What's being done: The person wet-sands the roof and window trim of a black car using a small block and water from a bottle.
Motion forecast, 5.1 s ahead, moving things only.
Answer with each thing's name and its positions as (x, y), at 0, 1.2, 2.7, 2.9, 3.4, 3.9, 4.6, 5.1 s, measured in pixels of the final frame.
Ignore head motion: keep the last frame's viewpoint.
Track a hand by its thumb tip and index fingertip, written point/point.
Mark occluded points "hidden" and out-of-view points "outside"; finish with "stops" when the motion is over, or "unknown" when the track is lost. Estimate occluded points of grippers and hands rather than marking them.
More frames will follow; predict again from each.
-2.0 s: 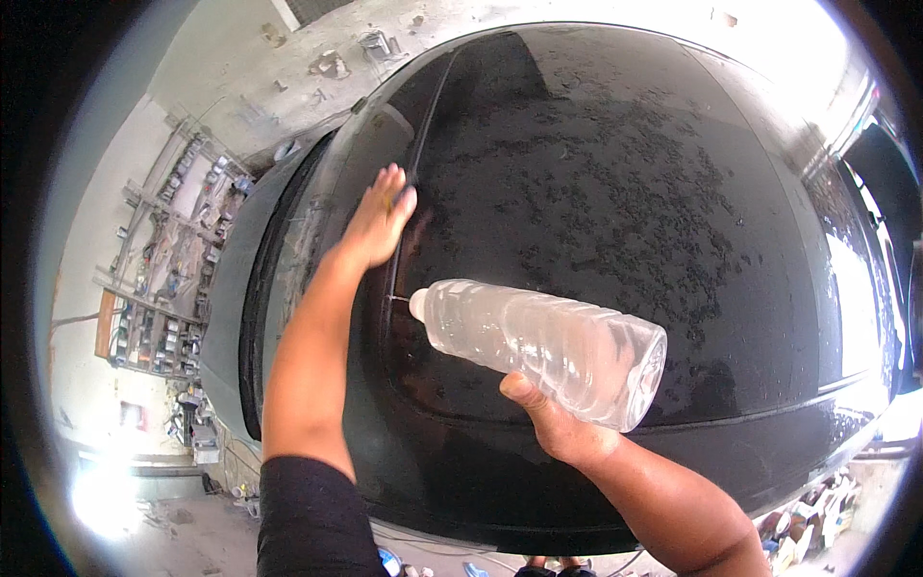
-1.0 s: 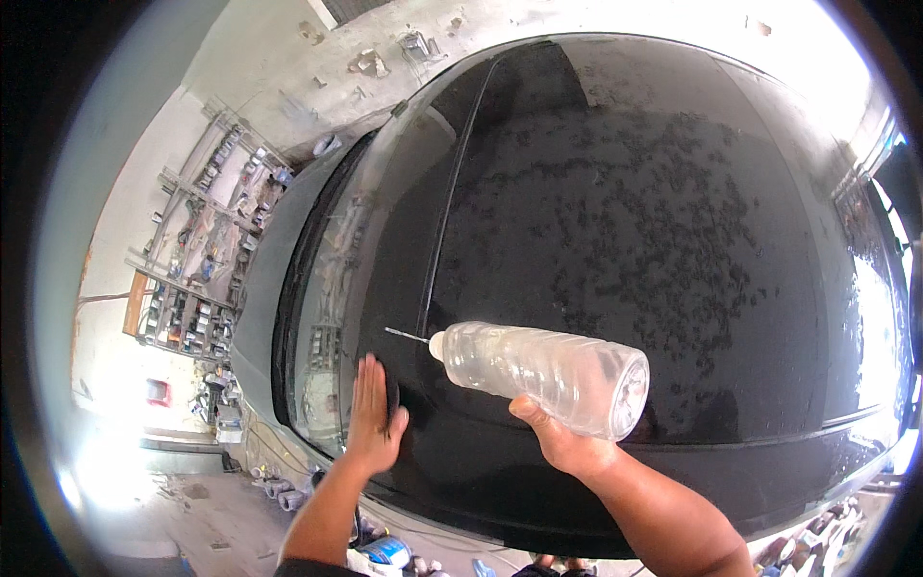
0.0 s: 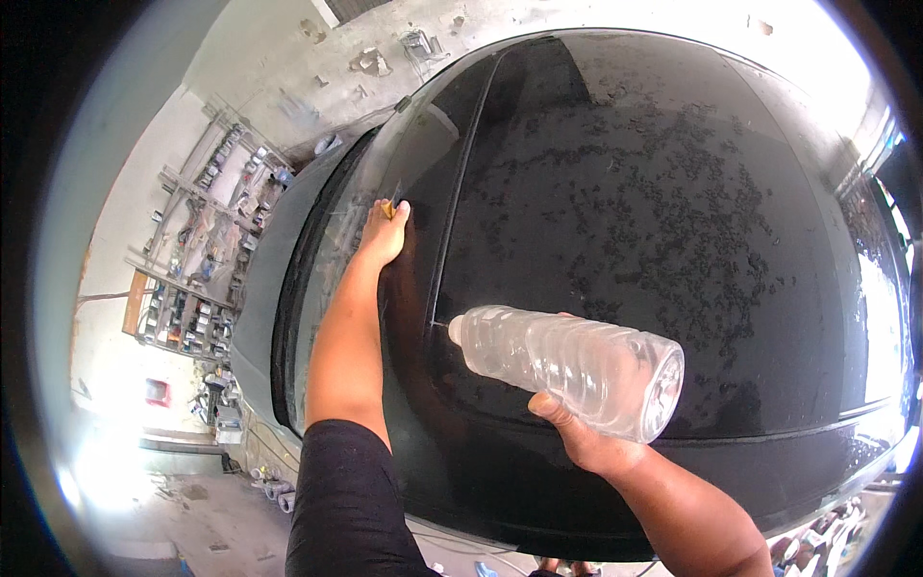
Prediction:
clear plastic water bottle: (570, 366) (575, 355) (579, 363) (578, 366) (579, 360) (574, 334) (573, 341) (575, 362)
small sanding block with dark sandpaper: (391, 209) (306, 302) (348, 293) (353, 288) (354, 287) (346, 414) (347, 460) (342, 350)
left hand: (401, 208)/(383, 204) (299, 281)/(305, 282) (360, 280)/(357, 275) (364, 267)/(359, 265) (363, 266)/(354, 265) (350, 397)/(344, 393) (352, 449)/(347, 445) (347, 342)/(346, 340)
right hand: (517, 412)/(557, 325) (533, 398)/(560, 329) (525, 417)/(571, 319) (521, 417)/(570, 317) (525, 411)/(568, 324) (544, 375)/(578, 309) (540, 383)/(576, 312) (527, 415)/(570, 322)

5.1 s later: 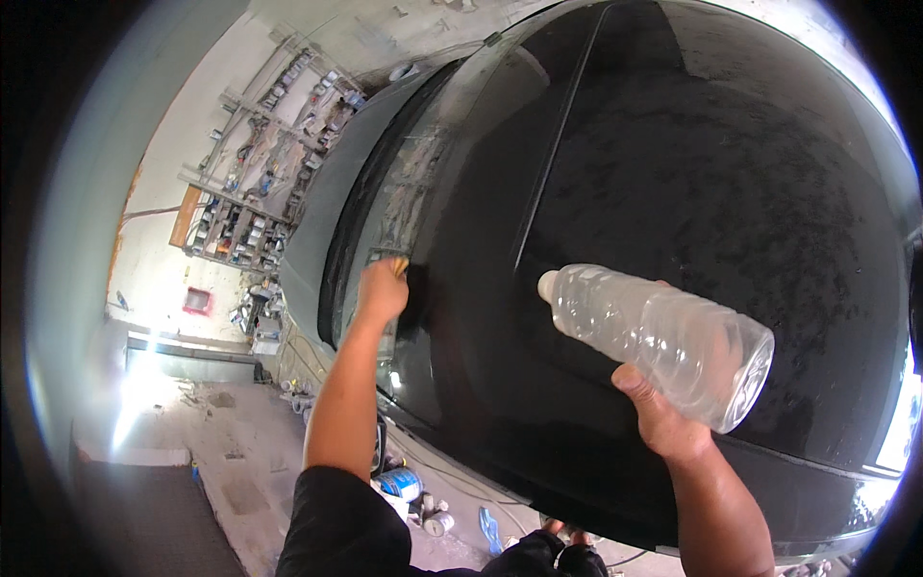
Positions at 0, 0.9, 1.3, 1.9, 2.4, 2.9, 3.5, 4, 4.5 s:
clear plastic water bottle: (659, 338) (657, 319) (656, 309) (659, 303) (654, 298) (648, 300) (651, 303) (643, 291) (642, 290)
small sanding block with dark sandpaper: (392, 281) (390, 328) (383, 391) (380, 396) (371, 404) (467, 447) (521, 424) (517, 405) (517, 343)
left hand: (399, 273)/(397, 271) (390, 320)/(390, 315) (386, 388)/(384, 383) (375, 397)/(386, 392) (351, 372)/(360, 364) (465, 438)/(461, 420) (540, 430)/(502, 375) (529, 406)/(516, 346) (501, 353)/(491, 295)
right hand: (600, 385)/(659, 293) (608, 359)/(645, 293) (620, 348)/(649, 283) (622, 340)/(652, 274) (632, 334)/(655, 272) (627, 339)/(647, 272) (628, 348)/(639, 286) (632, 317)/(623, 292) (604, 368)/(606, 293)

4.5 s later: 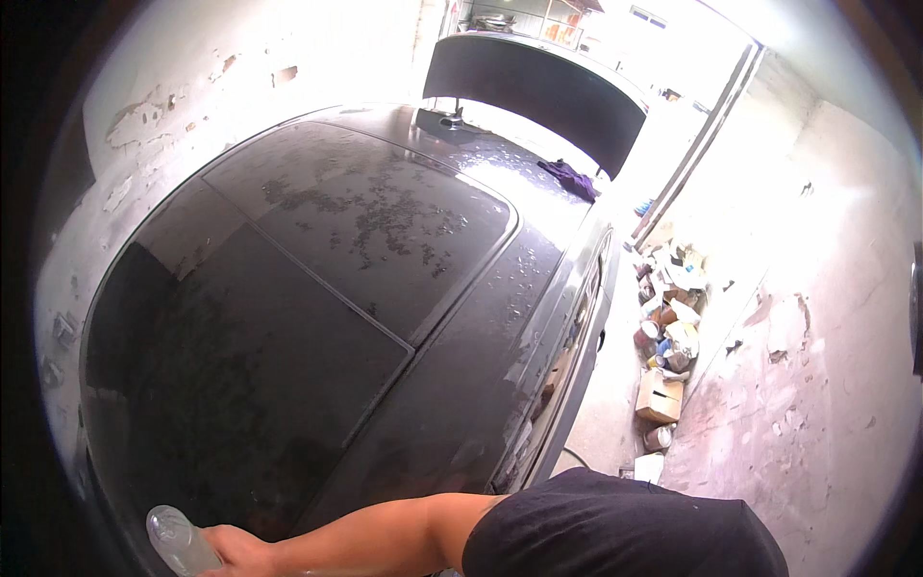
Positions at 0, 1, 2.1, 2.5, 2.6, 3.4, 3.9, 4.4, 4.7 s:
clear plastic water bottle: (182, 542) (208, 522) (225, 527) (217, 535) (220, 534) (213, 528) (199, 537) (194, 535) (195, 529)
small sanding block with dark sandpaper: outside (179, 555) (175, 547) (128, 493) (156, 538) outside outside outside outside
left hand: outside (191, 559)/(159, 534) (179, 543)/(152, 519) (130, 486)/(119, 486) (159, 531)/(141, 524) outside outside outside outside
right hand: outside/(188, 556) (214, 558)/(191, 506) (232, 576)/(202, 510) (224, 575)/(193, 514) (224, 574)/(196, 516) (224, 573)/(188, 512) (212, 569)/(193, 529) (200, 559)/(191, 524) (197, 553)/(193, 525)

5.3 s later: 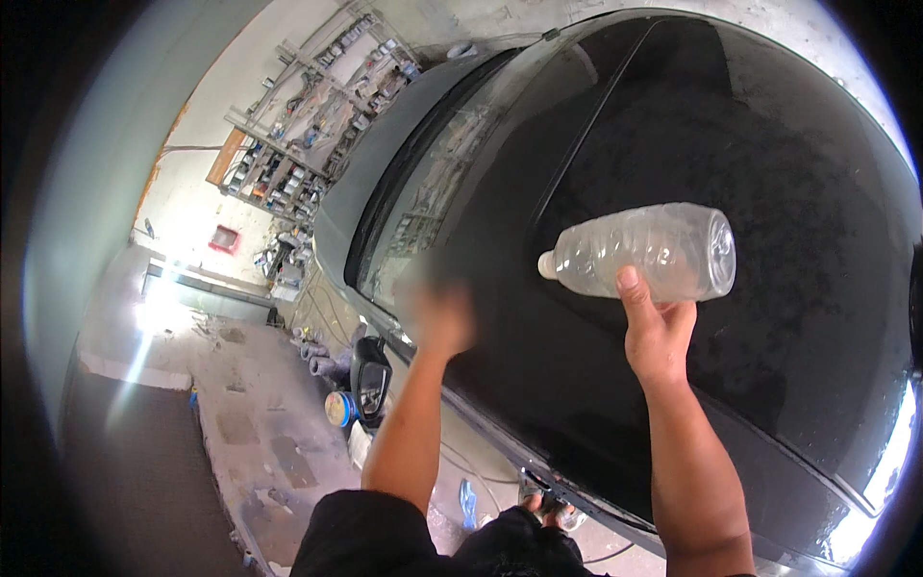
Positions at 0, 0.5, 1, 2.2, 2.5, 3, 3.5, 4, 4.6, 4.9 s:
clear plastic water bottle: (642, 254) (636, 258) (655, 267) (658, 277) (655, 281) (665, 266) (652, 253) (652, 254) (663, 248) (659, 248)
small sanding block with dark sandpaper: (444, 293) (483, 186) (502, 172) (542, 191) (554, 150) (533, 206) (509, 180) (557, 400) (584, 384) (500, 347)
left hand: (462, 284)/(431, 283) (501, 182)/(473, 171) (515, 167)/(490, 155) (542, 207)/(551, 164) (563, 157)/(570, 127) (540, 224)/(555, 184) (520, 191)/(508, 160) (571, 400)/(538, 345) (588, 383)/(559, 326) (514, 352)/(473, 324)
right hand: (623, 268)/(631, 252) (621, 274)/(639, 250) (633, 284)/(664, 252) (608, 288)/(640, 258) (607, 291)/(639, 262) (622, 282)/(650, 255) (625, 272)/(652, 239) (649, 265)/(654, 256) (674, 254)/(674, 242) (667, 256)/(672, 243)

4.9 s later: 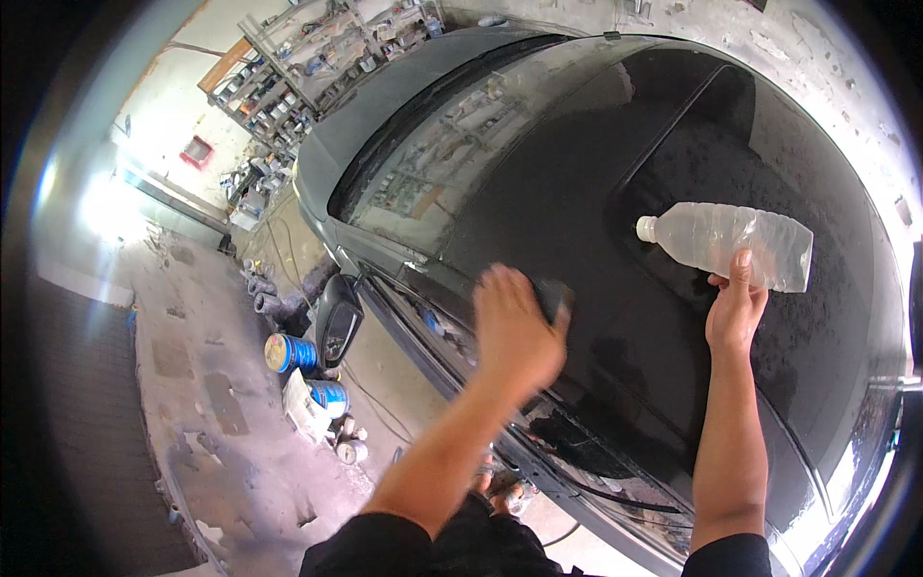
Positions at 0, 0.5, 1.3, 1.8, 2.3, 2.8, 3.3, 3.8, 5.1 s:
clear plastic water bottle: (728, 244) (730, 244) (726, 244) (701, 254) (708, 253) (712, 255) (713, 257) (712, 257) (708, 250)
small sanding block with dark sandpaper: (544, 304) (572, 316) (556, 309) (479, 257) (532, 287) (550, 301) (575, 289) (582, 365) (417, 275)
left hand: (560, 312)/(515, 274) (575, 302)/(522, 270) (560, 302)/(511, 266) (514, 260)/(466, 246) (551, 297)/(499, 265) (556, 299)/(505, 261) (580, 291)/(535, 242) (589, 364)/(555, 307) (448, 268)/(413, 268)
right hand: (744, 251)/(732, 244) (746, 249)/(734, 241) (744, 251)/(730, 243) (724, 265)/(711, 258) (726, 260)/(711, 256) (729, 263)/(714, 258) (731, 263)/(718, 257) (736, 264)/(719, 257) (738, 258)/(721, 247)

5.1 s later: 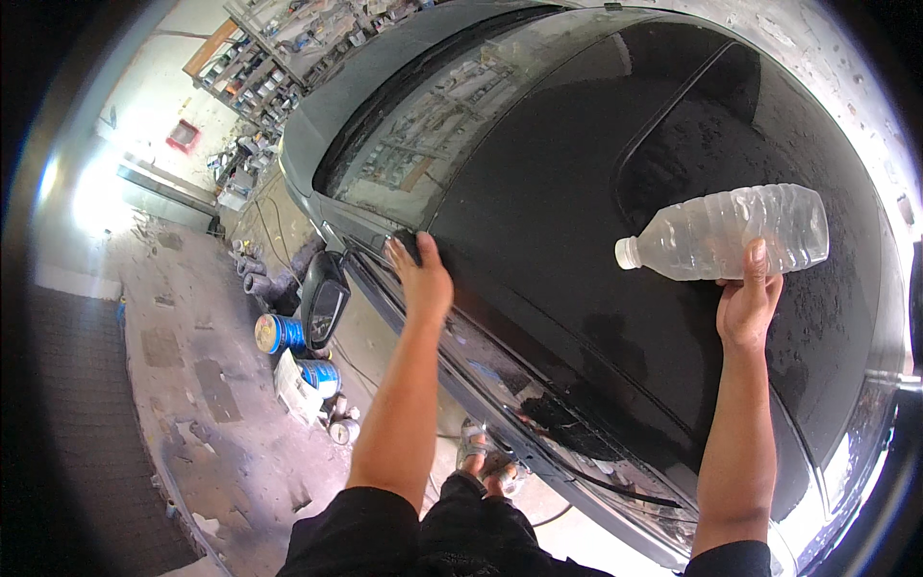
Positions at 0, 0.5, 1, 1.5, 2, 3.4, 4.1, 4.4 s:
clear plastic water bottle: (727, 234) (728, 235) (728, 237) (733, 237) (746, 237) (765, 233) (753, 231) (778, 249)
small sanding block with dark sandpaper: (410, 250) (450, 269) (524, 293) (580, 293) (552, 246) (610, 302) (700, 269) (719, 249)
left hand: (443, 242)/(406, 243) (479, 260)/(431, 254) (545, 295)/(494, 258) (584, 284)/(529, 240) (564, 240)/(512, 204) (601, 326)/(628, 271) (704, 281)/(687, 277) (637, 199)/(627, 149)
right hand: (760, 245)/(740, 232) (755, 247)/(737, 236) (749, 248)/(731, 240) (753, 244)/(728, 242) (761, 245)/(735, 242) (774, 240)/(750, 230) (748, 246)/(745, 229) (755, 246)/(777, 237)

